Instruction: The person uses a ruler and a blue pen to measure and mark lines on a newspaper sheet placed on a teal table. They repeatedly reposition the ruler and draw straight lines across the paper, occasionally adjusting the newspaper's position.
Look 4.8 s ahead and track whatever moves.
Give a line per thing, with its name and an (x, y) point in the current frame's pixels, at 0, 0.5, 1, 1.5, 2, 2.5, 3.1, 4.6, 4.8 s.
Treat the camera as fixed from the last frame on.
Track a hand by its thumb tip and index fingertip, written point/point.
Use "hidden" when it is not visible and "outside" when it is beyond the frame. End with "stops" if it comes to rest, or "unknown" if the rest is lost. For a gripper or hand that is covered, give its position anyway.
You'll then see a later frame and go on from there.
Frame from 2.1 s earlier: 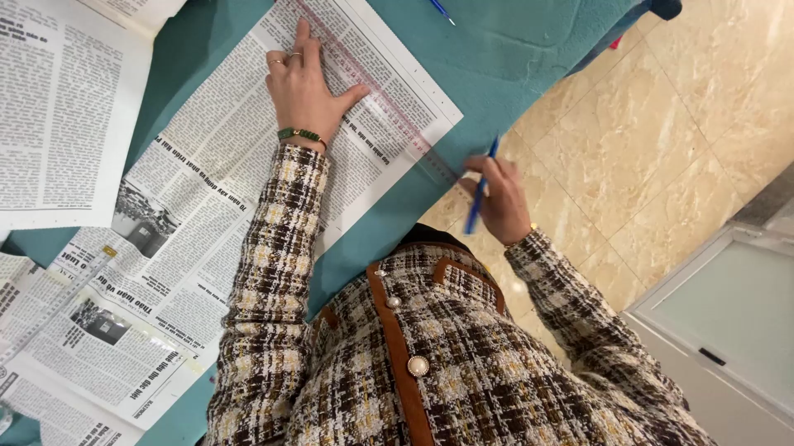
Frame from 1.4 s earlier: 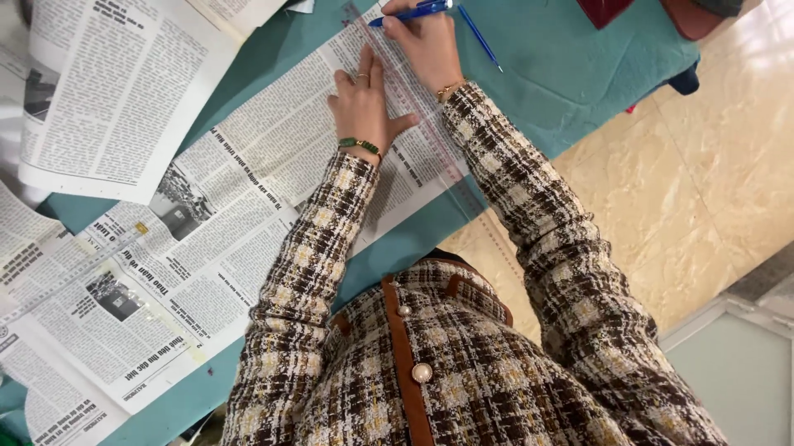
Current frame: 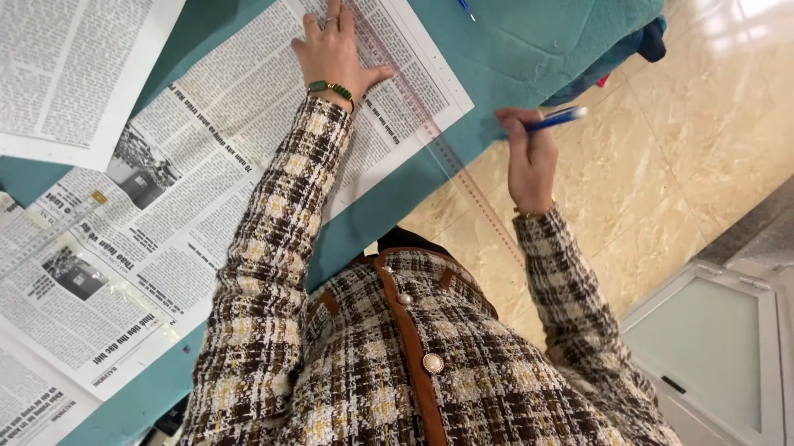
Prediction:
clear ruler with red markings: (429, 135) (353, 160) (318, 197) (325, 199) (329, 204) (330, 206) (324, 193) (330, 207) (328, 209)
blue pen with white tip: (546, 121) (433, 238) (383, 257) (383, 253) (393, 203) (344, 132) (252, 68) (360, 219) (392, 234)
left hand: (397, 68)/(341, 6) (336, 123)/(271, 68) (288, 152)/(233, 92) (289, 150)/(233, 88) (293, 151)/(236, 89) (299, 155)/(235, 87) (302, 155)/(235, 89) (297, 153)/(234, 87) (293, 153)/(229, 86)
right hand: (517, 120)/(504, 123) (419, 237)/(419, 228) (371, 256)/(374, 255) (373, 253)/(375, 248) (387, 209)/(390, 202) (328, 137)/(324, 131) (235, 73)/(239, 62) (349, 218)/(346, 212) (376, 229)/(369, 223)

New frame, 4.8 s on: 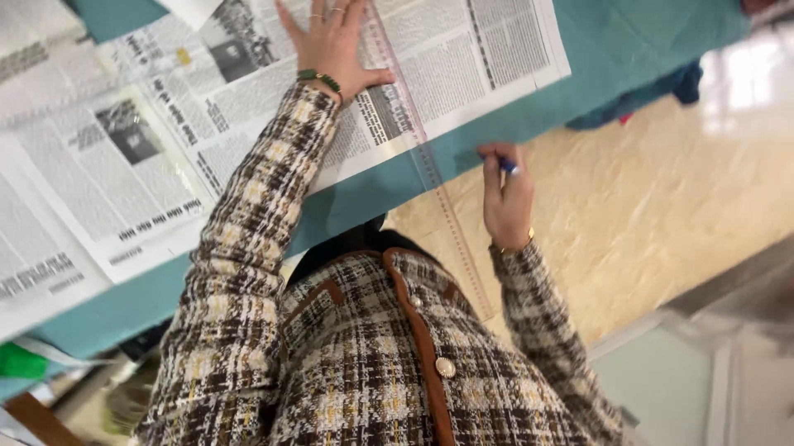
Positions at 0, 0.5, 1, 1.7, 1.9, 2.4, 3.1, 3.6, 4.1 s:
clear ruler with red markings: (417, 142) (382, 143) (316, 160) (328, 168) (329, 168) (329, 170) (334, 175) (334, 177) (326, 165)
blue pen with white tip: (506, 165) (440, 229) (380, 242) (383, 231) (381, 231) (380, 228) (400, 219) (321, 112) hidden
left hand: (402, 74)/outside (370, 104)/(325, 19) (294, 119)/(244, 34) (299, 111)/(248, 28) (303, 112)/(250, 28) stops
right hand: (493, 156)/(483, 151) (429, 228)/(424, 212) (365, 241)/(363, 228) (368, 230)/(368, 224) (367, 230)/(367, 225) (365, 231)/(370, 224) (391, 221)/(392, 215) (327, 122)/(323, 101) unknown

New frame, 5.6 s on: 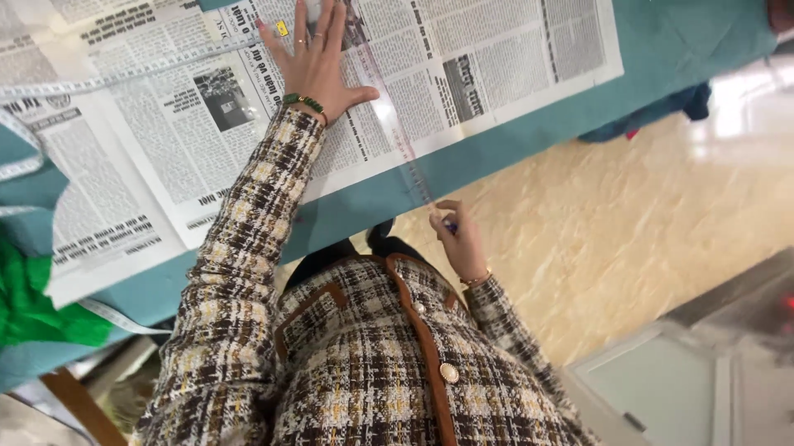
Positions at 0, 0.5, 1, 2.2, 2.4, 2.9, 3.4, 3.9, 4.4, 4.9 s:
clear ruler with red markings: (399, 142) (553, 92) (518, 95) (363, 98) (354, 67) outside (367, 5) outside stops
blue pen with white tip: (449, 224) (562, 200) (533, 205) (519, 169) (511, 156) (543, 81) outside stops
left hand: (383, 92)/(343, 4) (238, 112)/(168, 70) (223, 166)/(161, 154) (280, 114)/(259, 136) (278, 82)/(252, 103) (290, 7)/(256, 18) (268, 25)/(234, 39) (259, 24)/(225, 38) (260, 21)/(226, 29) (268, 15)/(231, 23)
right hand: (435, 216)/(442, 205) (551, 182)/(553, 175) (522, 187)/(520, 175) (501, 154)/(498, 145) (495, 145)/(490, 137) (507, 74)/(508, 55) outside outside outside outside

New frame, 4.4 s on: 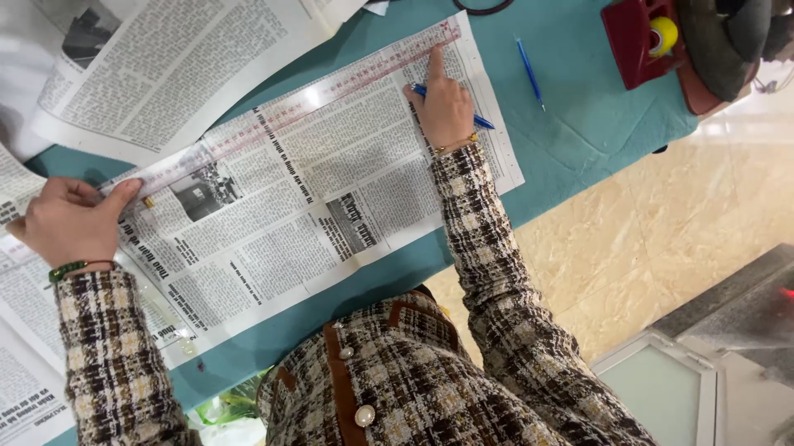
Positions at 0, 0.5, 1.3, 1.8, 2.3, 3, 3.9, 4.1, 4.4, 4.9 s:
clear ruler with red markings: (242, 134) (239, 134) (237, 143) (242, 144) (267, 172) (330, 257) (326, 252) (319, 255) (321, 252) (308, 263)
blue pen with white tip: (452, 107) (450, 108) (437, 99) (434, 98) (417, 172) (466, 220) (461, 220) (444, 223) (338, 260) (331, 256)
left hand: (134, 181)/(93, 203) (138, 180)/(95, 200) (146, 180)/(102, 199) (151, 178)/(107, 203) (165, 234)/(131, 259) (223, 314)/(195, 328) (223, 311)/(200, 324) (233, 304)/(204, 318) (243, 300)/(208, 315) (244, 294)/(212, 314)
right hand: (400, 88)/(439, 45) (402, 88)/(434, 45) (406, 90)/(437, 52) (406, 93)/(434, 56) (390, 168)/(408, 120) (428, 206)/(453, 177) (424, 208)/(445, 177) (431, 212)/(423, 194) (355, 249)/(330, 253) (313, 257)/(320, 259)

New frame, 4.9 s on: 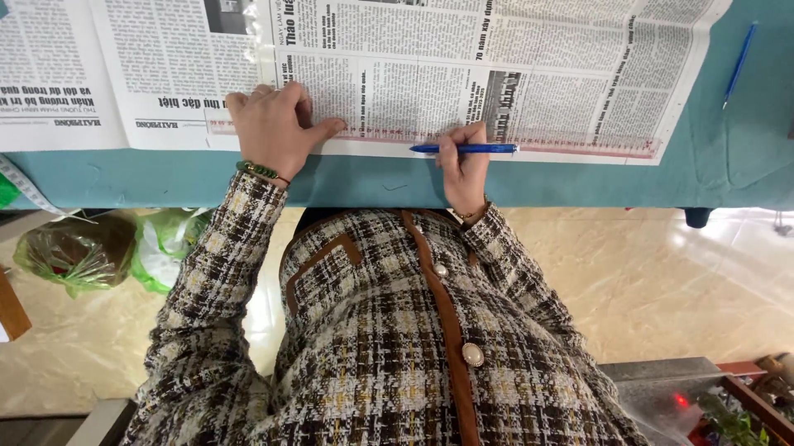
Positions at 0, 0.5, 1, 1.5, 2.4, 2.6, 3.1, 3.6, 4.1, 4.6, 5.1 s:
clear ruler with red markings: (428, 136) (427, 131) (441, 141) (683, 246) (405, 161) (404, 161) (407, 164) stops
blue pen with white tip: (465, 149) (457, 148) (546, 171) (616, 278) (394, 273) (398, 265) (408, 262) (412, 256) (430, 254) (477, 151) (457, 180)
left hand: (345, 121)/(303, 119) (347, 119)/(302, 120) (351, 125)/(311, 122) (493, 229)/(478, 214) (430, 69)/outside (432, 64)/outside (434, 61)/outside (434, 72)/outside (434, 69)/outside (437, 72)/outside (436, 83)/outside
right hand: (447, 136)/(451, 143) (436, 135)/(442, 141) (533, 145)/(516, 149) (639, 268)/(638, 229) (391, 257)/(397, 243) (392, 251)/(398, 237) (400, 252)/(404, 239) (402, 247)/(408, 239) (421, 251)/(430, 242) (477, 150)/(485, 138) outside

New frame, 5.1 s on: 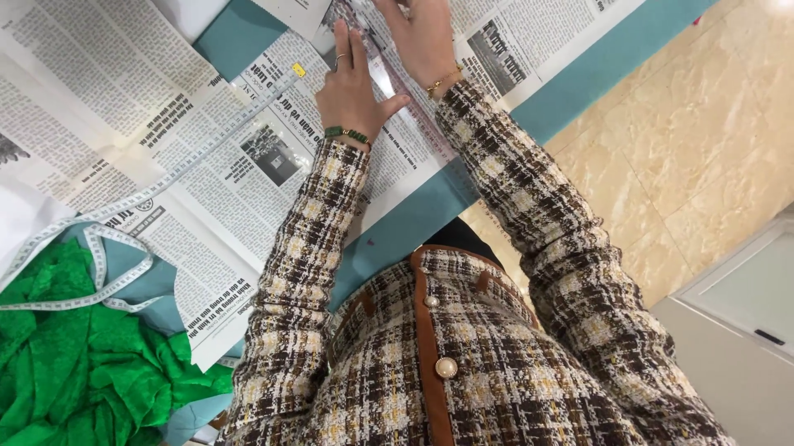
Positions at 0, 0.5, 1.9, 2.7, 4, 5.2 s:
clear ruler with red markings: (444, 155) (452, 161) (441, 160) (425, 172) (352, 242) (354, 199)
blue pen with white tip: (477, 115) (484, 143) (478, 136) (545, 211) (415, 281) (401, 273)
long taped newspaper sheet: (360, 111) (360, 111) (360, 111) (335, 168) (343, 122) (359, 110)
white measuring tape: (99, 213) (99, 213) (99, 213) (99, 213) (99, 213) (117, 203)
left hand: (411, 94)/(352, 29) (413, 93)/(352, 30) (415, 98)/(350, 26) (355, 236)/(341, 235) (160, 189)/(113, 187) (188, 147)/(176, 151)
right hand: outside (478, 142)/(474, 136) (469, 134)/(463, 130) (518, 207)/(510, 201) (398, 278)/(389, 263) (387, 263)/(384, 245)

